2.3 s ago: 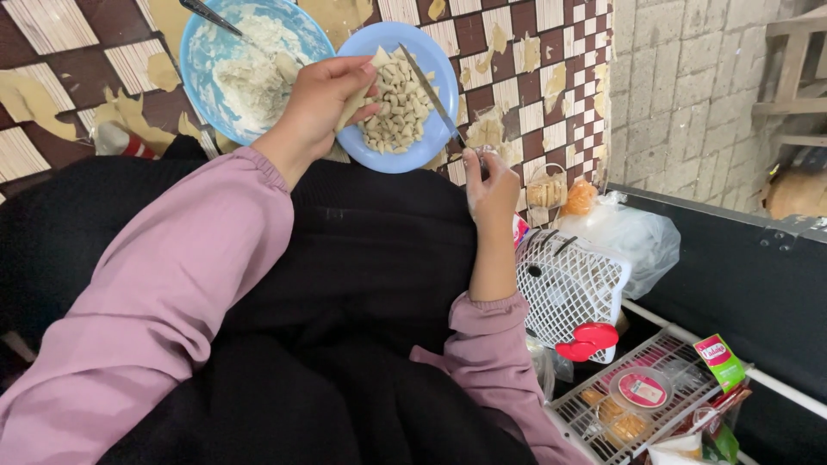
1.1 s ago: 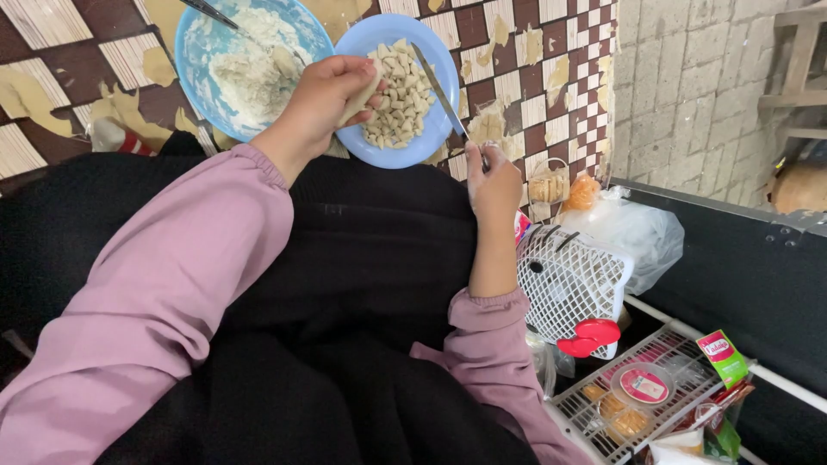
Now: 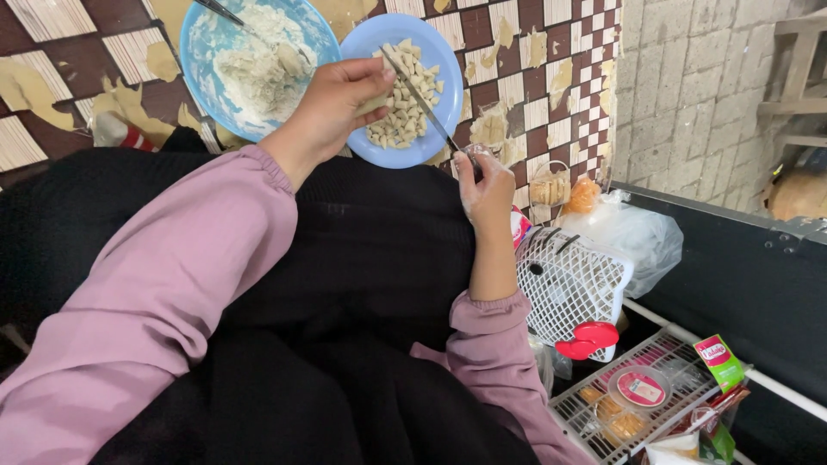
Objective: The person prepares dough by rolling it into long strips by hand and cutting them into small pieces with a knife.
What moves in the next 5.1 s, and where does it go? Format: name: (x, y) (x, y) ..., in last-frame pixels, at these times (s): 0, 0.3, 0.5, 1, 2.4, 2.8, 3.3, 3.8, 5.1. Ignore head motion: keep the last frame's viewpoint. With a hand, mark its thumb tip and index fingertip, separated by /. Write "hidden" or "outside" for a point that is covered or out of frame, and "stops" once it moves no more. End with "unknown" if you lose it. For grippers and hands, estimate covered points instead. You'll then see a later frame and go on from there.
kitchen knife: (433, 116) (437, 111) (451, 112) (441, 110) (446, 104) (433, 112) (428, 111) (449, 115) (429, 117)
pale dough strip: (372, 96) (378, 103) (376, 98) (374, 80) (372, 78) (381, 79) (379, 92) (374, 87) (380, 77)
left hand: (393, 76)/(399, 67) (400, 86)/(398, 62) (388, 82)/(378, 57) (375, 65)/(383, 54) (378, 67)/(379, 51) (383, 65)/(398, 63) (391, 77)/(391, 72) (381, 74)/(379, 61) (393, 79)/(397, 74)
right hand: (460, 154)/(464, 167) (465, 150)/(471, 153) (472, 148)/(477, 159) (470, 151)/(472, 163) (473, 149)/(477, 154) (463, 155)/(468, 162) (460, 152)/(466, 153) (470, 147)/(478, 157) (458, 157)/(463, 161)

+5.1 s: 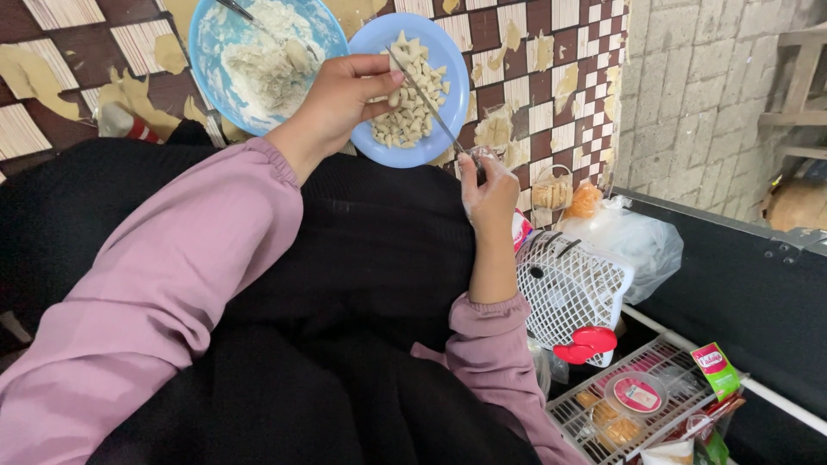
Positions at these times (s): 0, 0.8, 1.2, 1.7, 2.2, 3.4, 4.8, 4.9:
kitchen knife: (437, 116) (446, 109) (437, 116) (434, 115) (458, 109) (449, 113) (436, 119) (434, 119)
left hand: (404, 77)/(407, 72) (378, 63)/(384, 49) (388, 65)/(394, 59) (397, 78)/(394, 62) (392, 77)/(390, 58) (398, 84)/(391, 56) (396, 78)/(396, 64) (396, 79)/(394, 65)

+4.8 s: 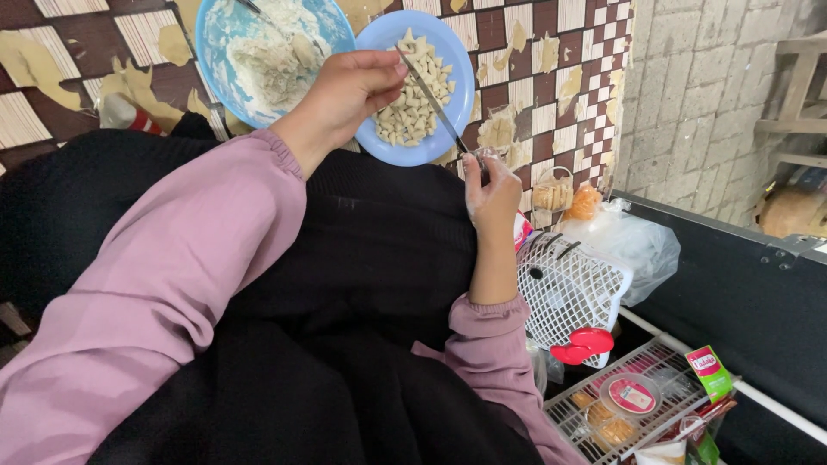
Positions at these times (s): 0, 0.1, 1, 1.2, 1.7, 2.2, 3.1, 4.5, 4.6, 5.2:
kitchen knife: (442, 115) (440, 115) (485, 108) (476, 90) (463, 106) (457, 105) (470, 103) (494, 85) stops
pale dough piece: hidden hidden hidden hidden hidden hidden (307, 77) (306, 34) (300, 34) (303, 14)
left hand: (405, 72)/(404, 58) (404, 72)/(402, 59) (392, 45)/(400, 25) (359, 24)/(362, 9) (311, 81)/(319, 81) (317, 68)/(325, 68) (309, 40)/(315, 63) outside/(305, 36) outside/(294, 31) outside
right hand: (469, 157)/(474, 159) (466, 157)/(473, 157) (496, 140)/(497, 139) (483, 138)/(491, 129) (461, 145)/(470, 135) (464, 138)/(467, 141) (470, 108)/(469, 106) (444, 62)/(439, 62) (441, 63)/(438, 62) (440, 73)/(435, 68)

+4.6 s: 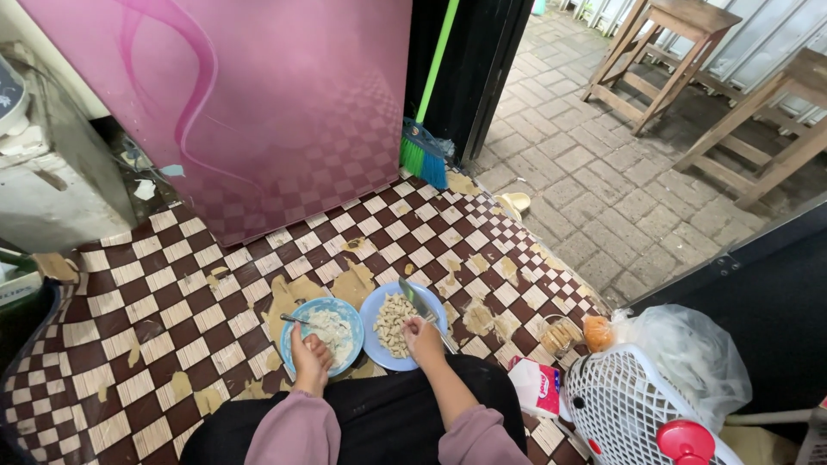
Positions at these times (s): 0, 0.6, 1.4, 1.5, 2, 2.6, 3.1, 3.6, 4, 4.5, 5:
pale dough piece: (315, 350) (321, 343) (338, 355) (336, 354) (346, 339) (366, 347) (344, 337) (324, 346) (342, 353) (338, 357) (341, 348)
left hand: (294, 324)/(311, 350) (321, 325)/(324, 325) (343, 345)/(333, 311) (342, 343)/(336, 312) (322, 313)/(348, 304) (299, 318)/(330, 313) (314, 317)/(331, 317) (315, 325)/(325, 322) (331, 327)/(346, 328) (330, 328)/(348, 320) (322, 321)/(352, 319)
right hand: (403, 326)/(403, 326) (404, 331)/(404, 330) (359, 330)/(353, 330) (346, 337)/(342, 330) (348, 332)/(345, 326) (356, 326)/(363, 343) (353, 341)/(348, 327) (359, 333)/(362, 332) (369, 320)/(363, 322) (360, 314)/(356, 302) (338, 346)/(334, 316)

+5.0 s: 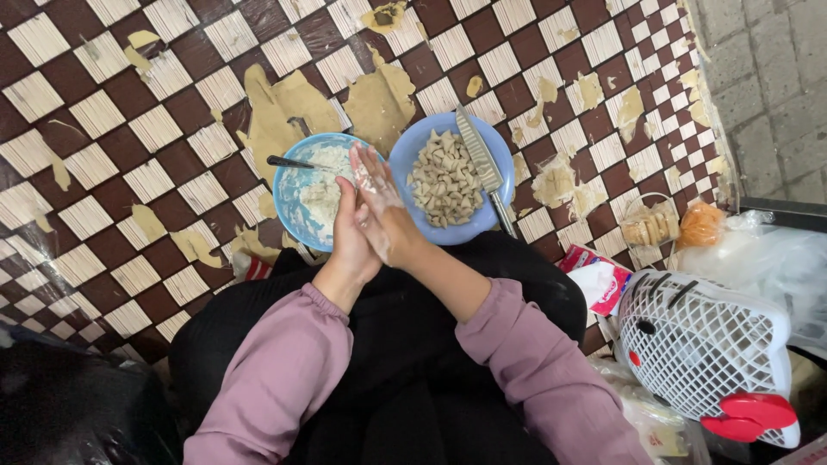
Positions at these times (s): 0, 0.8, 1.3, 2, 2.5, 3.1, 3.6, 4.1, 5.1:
pale dough piece: (360, 209) (362, 213) (382, 200) (345, 225) (392, 212) (342, 231) (398, 207) (384, 188) (394, 201)
left hand: (331, 169)/(375, 154) (327, 170)/(369, 150) (340, 175)/(382, 149) (305, 166)/(337, 129) (366, 191)/(405, 165) (309, 155)/(336, 124) (360, 175)/(407, 161) (340, 154)/(377, 144) (368, 170)/(398, 152)
right hand: (356, 217)/(350, 155) (354, 224)/(346, 186) (382, 173)/(375, 123) (346, 289)/(348, 202) (397, 192)/(395, 133) (337, 313)/(329, 228) (433, 150)/(426, 107) (486, 134)/(459, 100) (385, 203)/(400, 142)

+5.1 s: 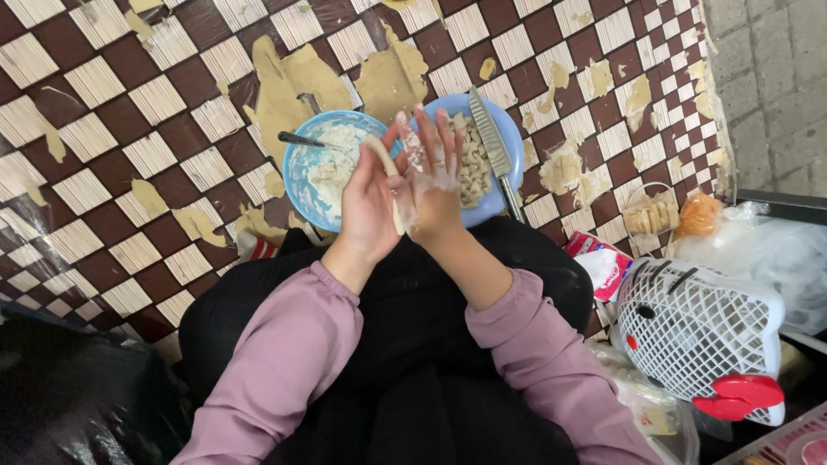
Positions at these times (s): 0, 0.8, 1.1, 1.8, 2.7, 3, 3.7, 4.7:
kitchen knife: (499, 160) (490, 144) (499, 142) (518, 177) (497, 174) (508, 169) (506, 178) (497, 166)
pale dough piece: (393, 181) (403, 173) (406, 175) (418, 172) (419, 180) (424, 183) (425, 170) (429, 167)
left hand: (366, 148)/(398, 131) (399, 145)/(417, 133) (408, 158)/(410, 140) (427, 151)/(427, 141) (435, 152)/(435, 139) (441, 155)/(431, 141) (428, 149)/(438, 149) (424, 142)/(431, 133)
right hand: (384, 182)/(401, 119) (510, 177)/(512, 173) (512, 173)/(519, 169) (549, 193)/(553, 198) (531, 191)/(541, 205) (540, 189)/(552, 203) (536, 192)/(555, 197) (539, 188)/(549, 201)

